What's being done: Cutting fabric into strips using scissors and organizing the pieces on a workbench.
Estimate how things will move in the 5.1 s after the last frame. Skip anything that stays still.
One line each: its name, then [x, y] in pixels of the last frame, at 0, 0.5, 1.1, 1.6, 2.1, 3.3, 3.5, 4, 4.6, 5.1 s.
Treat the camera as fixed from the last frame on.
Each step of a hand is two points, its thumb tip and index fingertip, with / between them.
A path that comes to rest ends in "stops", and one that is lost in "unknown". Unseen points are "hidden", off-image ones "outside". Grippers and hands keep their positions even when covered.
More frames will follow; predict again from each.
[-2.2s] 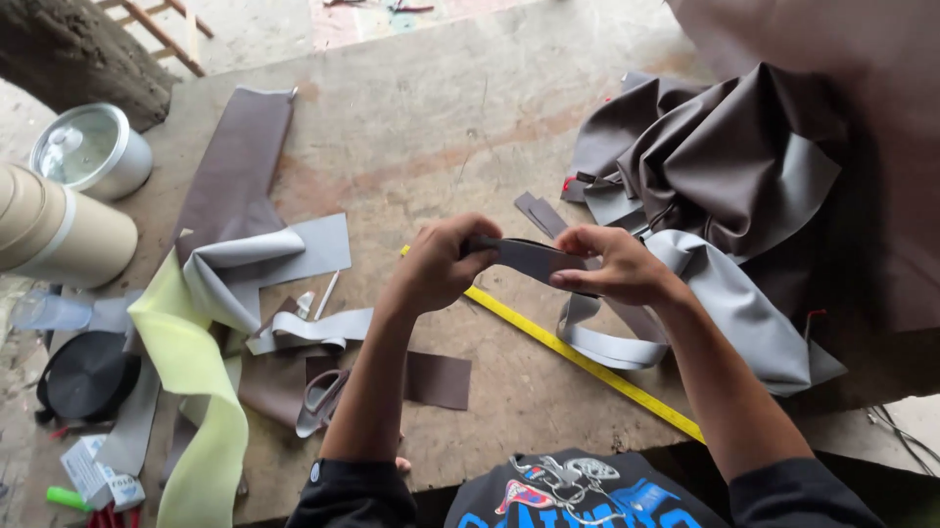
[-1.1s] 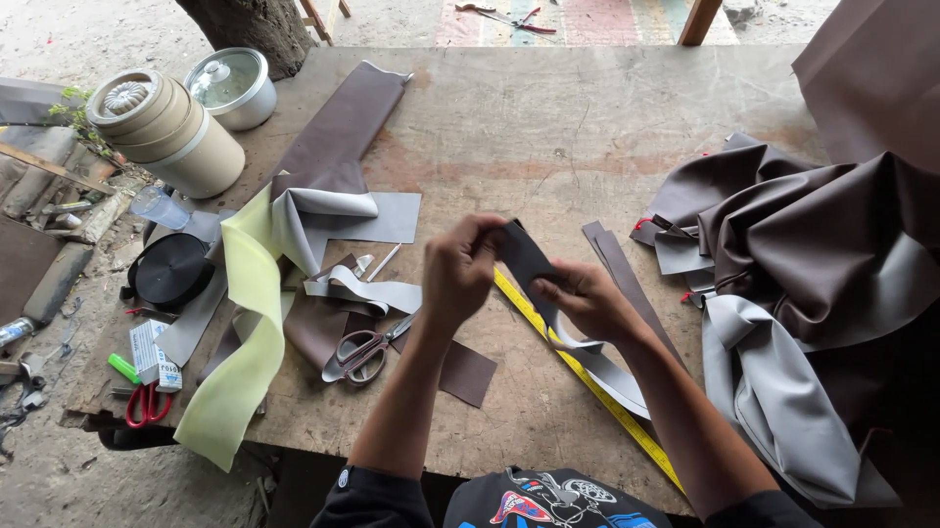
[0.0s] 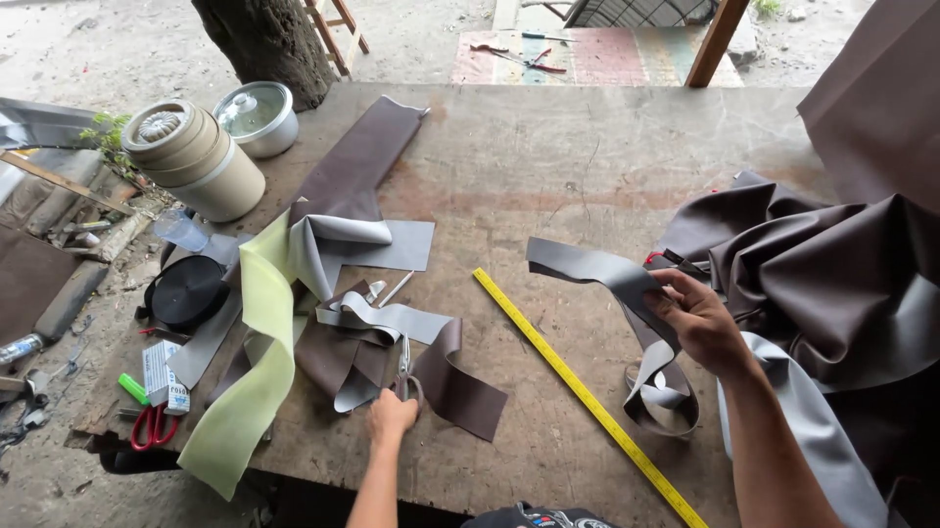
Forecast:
pair of long grey-backed leather strips: [654, 334] [648, 358] [632, 355] [678, 284] [653, 285] [636, 267] [629, 275] [483, 300] [466, 317] [590, 355]
maroon-handled scissors: [405, 374] [549, 418] [568, 394] [514, 398] [494, 438] stops
left hand: [407, 404]/[395, 403] [553, 445]/[548, 425] [558, 415]/[554, 396] [523, 404]/[499, 410] [546, 353]/[484, 290] [456, 270]/[437, 249] [445, 266]/[435, 249] [220, 245]/[230, 236] [14, 306]/[17, 299] [458, 279]/[471, 271]
right hand: [649, 302]/[638, 287] [615, 301]/[607, 284] [607, 306]/[596, 262] [674, 205]/[655, 164] [620, 243]/[584, 205] [635, 269]/[640, 266] [628, 280]/[638, 278] [655, 362]/[649, 356] [818, 342]/[813, 339] [601, 307]/[594, 246]

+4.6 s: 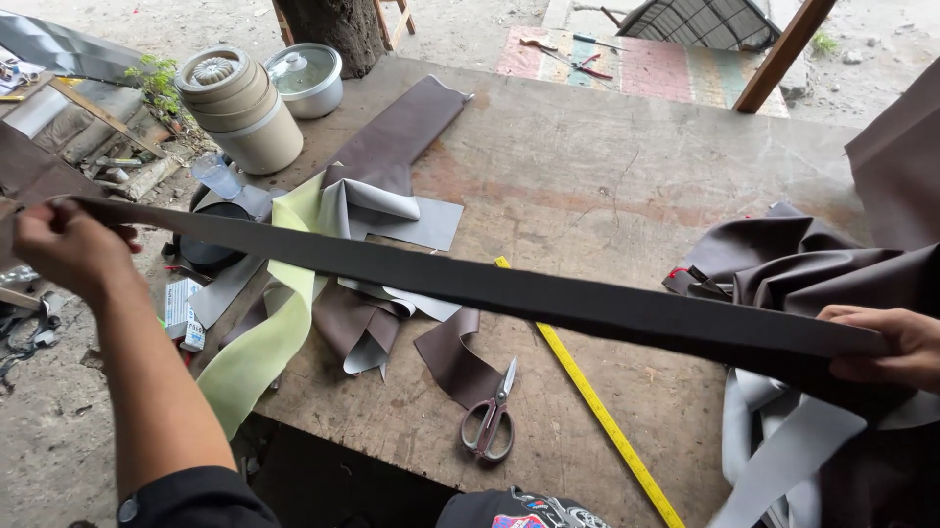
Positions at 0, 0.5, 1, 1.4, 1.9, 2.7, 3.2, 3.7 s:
pair of long grey-backed leather strips: [492, 289] [614, 338] [570, 331] [552, 291] [448, 298] [448, 304] [498, 323] [542, 370]
left hand: [64, 209]/[68, 203] [497, 246]/[511, 240] [543, 250]/[541, 237] [472, 186]/[478, 176] [115, 143]/[125, 143] [101, 211]/[107, 220] [318, 234]/[323, 239] [492, 455]/[496, 449]
right hand: [830, 369]/[825, 366] [629, 296]/[630, 238] [545, 269]/[533, 265] [536, 304]/[540, 310] [679, 417]/[697, 426] [698, 325]/[709, 346] [627, 326]/[620, 323] [638, 381]/[632, 387]

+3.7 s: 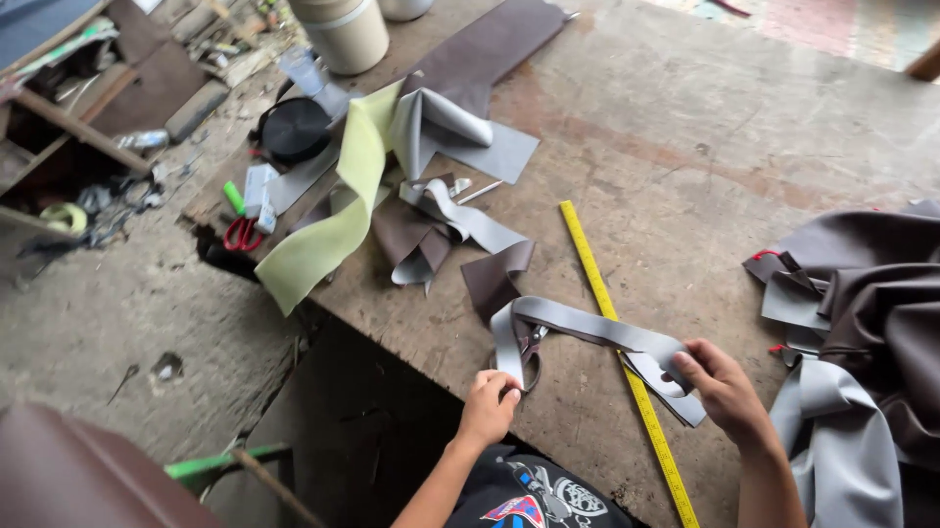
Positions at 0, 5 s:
pair of long grey-backed leather strips: [580, 323] [641, 376]
right hand: [680, 356]/[672, 361] [712, 449]/[704, 453]

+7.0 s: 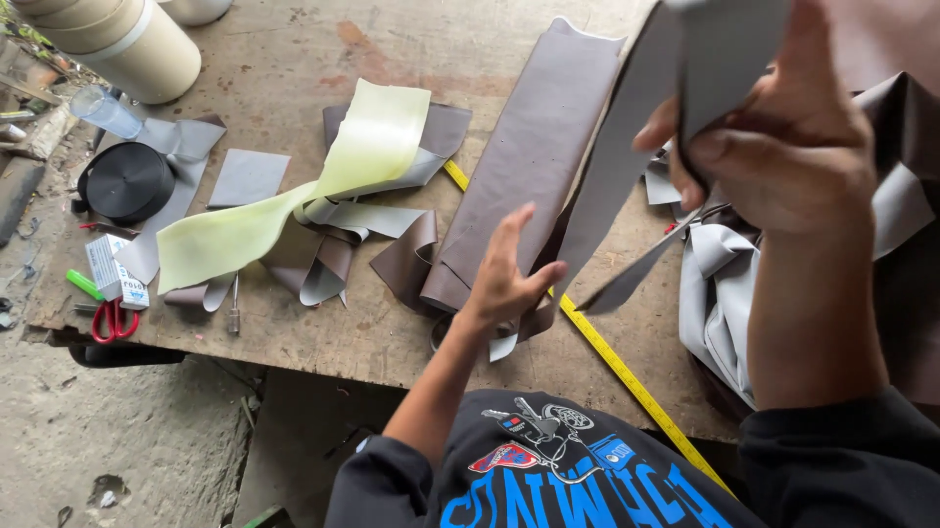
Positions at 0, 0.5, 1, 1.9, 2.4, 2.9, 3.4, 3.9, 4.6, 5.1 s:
pair of long grey-backed leather strips: [646, 103] [643, 84] [601, 161] [523, 277] [544, 155] [514, 185] [514, 185] [565, 148] [620, 135] [620, 135]
long folded brown leather sheet: [521, 169] [521, 169] [521, 169] [521, 169] [521, 169] [533, 161] [538, 167] [574, 129] [627, 120] [627, 120]
yellow ruler: [587, 330] [587, 330] [587, 330] [587, 330] [587, 330] [587, 330] [587, 330] [587, 330] [603, 268] [614, 274]
curled brown and grey leather offcut strip: [405, 238] [405, 238] [405, 238] [405, 238] [405, 238] [405, 238] [414, 220] [417, 233] [317, 231] [242, 234]
left hand: [562, 267]/[534, 209] [539, 128]/[577, 81] [606, 91]/[620, 45] [397, 286]/[420, 246] [468, 265]/[458, 253] [471, 282]/[417, 267] [478, 281]/[452, 271] [435, 280]/[416, 276] [273, 255]/[251, 248] [369, 180]/[358, 164]
right hand: [708, 144]/outside [768, 193]/[760, 72] [525, 225]/[587, 227] [672, 261]/[651, 243] [648, 70]/[734, 6] [551, 283]/[566, 279] [503, 246]/[536, 253] [582, 192]/[611, 176] [616, 288]/[638, 274] [583, 342]/[598, 324]

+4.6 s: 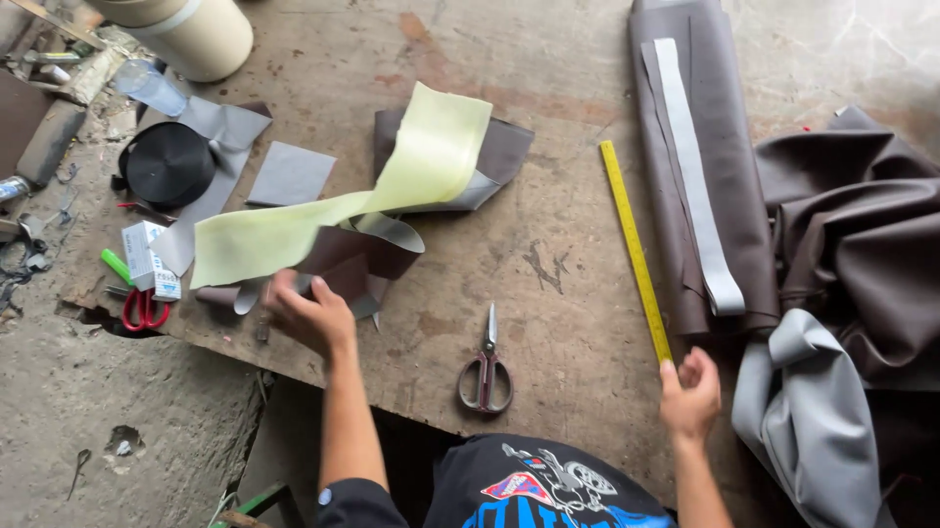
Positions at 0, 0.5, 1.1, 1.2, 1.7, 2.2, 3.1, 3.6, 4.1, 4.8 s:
pale yellow foam strip: [364, 201] [347, 197] [245, 202] [202, 198] [199, 185] stops
notched brown leather panel: [492, 158] [492, 158] [492, 158] [492, 158] [492, 158] [492, 158] [492, 158] [492, 158] [477, 172] [521, 264]
curled brown and grey leather offcut strip: [360, 252] [282, 244] [343, 217] [292, 196] [303, 205] stops
wide brown leather offcut strip: [231, 296] [231, 296] [267, 266] [256, 264] [243, 250] stops
white pen with red tip: hidden hidden hidden [355, 188] [355, 188] [335, 181] [304, 169] [274, 145] [283, 148] [283, 148]
thin white stick: hidden hidden [398, 206] [398, 206] [398, 206] [380, 199] [254, 173] [229, 157] hidden hidden
left hand: [315, 284]/[293, 276] [418, 201]/[408, 181] [335, 232]/[312, 215] [312, 221]/[273, 200] [414, 216]/[396, 184] [359, 204]/[366, 202] [293, 179]/[288, 185] [280, 159]/[245, 151] [438, 217]/[443, 213] [442, 178]/[442, 176]
right hand: [670, 361]/[697, 348] [628, 417]/[645, 398] [625, 437]/[639, 424] [636, 438]/[650, 427] [622, 434]/[636, 425] [595, 430]/[606, 425] [561, 437]/[575, 431] [554, 449]/[571, 443] [574, 434]/[589, 430] [598, 295]/[606, 274]

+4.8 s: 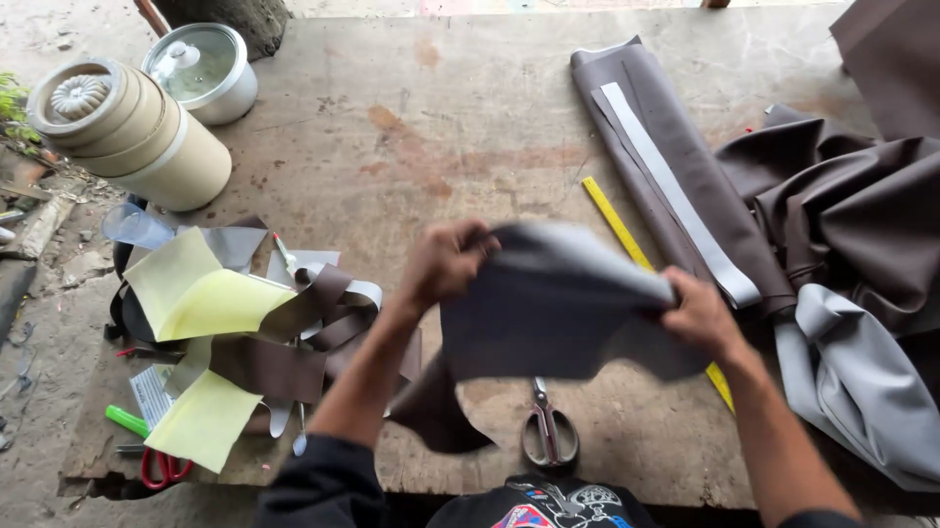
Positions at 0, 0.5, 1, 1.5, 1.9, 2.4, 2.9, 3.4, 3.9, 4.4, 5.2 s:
maroon-handled scissors: [546, 425] [546, 425] [548, 411] [514, 412] [464, 422] [445, 399] stops
notched brown leather panel: [551, 305] [555, 142] [581, 249] [582, 255] [579, 295] [568, 298] [561, 294] [557, 271] stops
curled brown and grey leather offcut strip: [331, 301] [331, 301] [331, 301] [331, 301] [331, 301] [331, 301] [331, 301] [331, 301] [331, 301] [336, 296] [573, 357]
pointed brown leather scrap: [352, 352] [352, 352] [352, 352] [352, 352] [352, 352] [352, 352] [366, 363] [468, 352] [456, 399] stops
wide brown leather offcut strip: [267, 368] [267, 368] [267, 368] [267, 368] [267, 368] [267, 368] [267, 368] [267, 368] [267, 368] [259, 358] [520, 331]
left hand: [497, 243]/[496, 241] [447, 163]/[448, 153] [567, 437]/[555, 402] [519, 436]/[509, 410] [474, 445]/[454, 436] [458, 420]/[437, 416] [406, 388]/[374, 369] [508, 361]/[508, 339] [341, 322]/[316, 301] [331, 318]/[294, 299] [561, 438]/[560, 389]
right hand: [651, 315]/[652, 293] [729, 227]/[716, 199] [631, 379]/[640, 339] [624, 370]/[632, 332] [587, 427]/[586, 385] [563, 434]/[575, 389] [594, 394]/[595, 380] [556, 413]/[602, 366] [596, 424]/[638, 395] [578, 417]/[610, 390] [606, 364]/[605, 358]

